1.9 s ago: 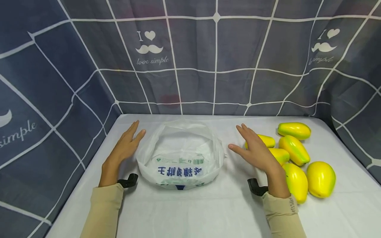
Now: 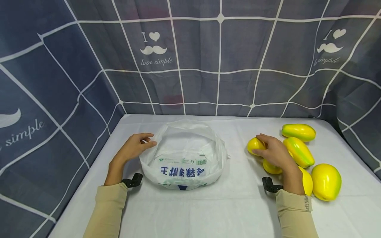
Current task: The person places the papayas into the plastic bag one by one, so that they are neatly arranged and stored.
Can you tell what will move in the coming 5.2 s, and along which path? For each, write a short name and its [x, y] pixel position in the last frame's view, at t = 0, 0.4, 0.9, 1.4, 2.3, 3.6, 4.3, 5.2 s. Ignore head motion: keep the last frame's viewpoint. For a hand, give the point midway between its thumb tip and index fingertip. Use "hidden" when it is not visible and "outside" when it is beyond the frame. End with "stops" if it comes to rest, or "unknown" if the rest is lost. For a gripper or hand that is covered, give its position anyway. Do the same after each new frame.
small yellow papaya: [260, 146] [258, 147] [248, 146] [245, 146] [245, 146] [239, 138] [215, 144] [189, 150]
right hand: [255, 144] [254, 144] [245, 144] [243, 144] [244, 142] [240, 134] [215, 142] [188, 151]

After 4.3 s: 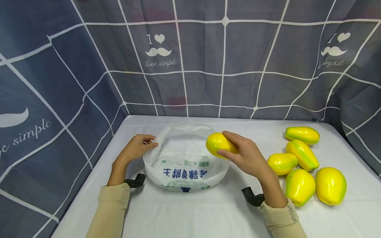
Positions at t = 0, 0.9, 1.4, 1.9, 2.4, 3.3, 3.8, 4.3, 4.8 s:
small yellow papaya: [221, 145] [195, 152] [188, 144] [181, 141] stops
right hand: [219, 144] [192, 152] [185, 144] [176, 141] [175, 140] [172, 140] [175, 140] [176, 140] [179, 141]

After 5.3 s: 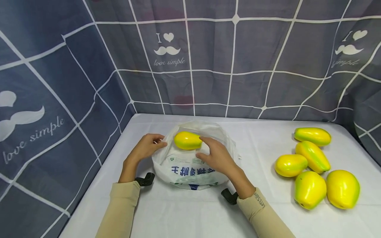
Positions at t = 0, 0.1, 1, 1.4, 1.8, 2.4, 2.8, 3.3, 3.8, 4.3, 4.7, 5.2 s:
small yellow papaya: [291, 165] [291, 165] [291, 165] [291, 165] [291, 165] [290, 165] [289, 165] [288, 164] [284, 160] [281, 162] [281, 162] [277, 160]
right hand: [197, 147] [200, 148] [241, 157] [269, 156] [285, 156] [286, 159] [284, 161] [284, 162] [283, 156] [280, 160] [280, 160] [277, 156]

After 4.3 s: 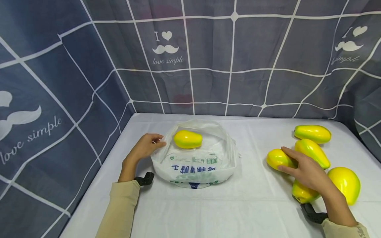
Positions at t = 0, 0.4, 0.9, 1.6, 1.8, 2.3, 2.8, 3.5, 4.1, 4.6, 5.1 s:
small yellow papaya: [282, 161] [281, 160] [277, 158] [270, 160] [267, 159] [253, 162] [241, 161] [215, 161] [194, 155] [185, 155] [183, 153]
right hand: [280, 158] [280, 159] [277, 155] [269, 158] [266, 158] [252, 161] [239, 160] [211, 160] [190, 154] [181, 154] [179, 152]

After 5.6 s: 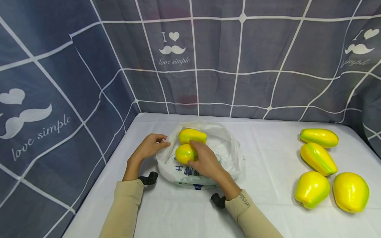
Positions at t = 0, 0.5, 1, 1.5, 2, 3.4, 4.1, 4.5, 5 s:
right hand: [187, 152] [185, 151] [186, 149] [184, 149] [185, 149] [229, 156] [262, 166] [284, 172] [313, 175]

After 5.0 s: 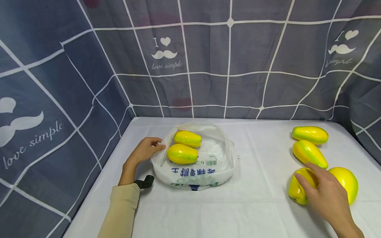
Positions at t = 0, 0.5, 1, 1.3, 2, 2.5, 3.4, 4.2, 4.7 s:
large yellow-green papaya: [304, 185] [304, 186] [303, 186] [302, 187] [302, 191] [301, 192] stops
right hand: [304, 171] [307, 177] [301, 175] [300, 175] [297, 176] [296, 182] [298, 185] [298, 187] [294, 186]

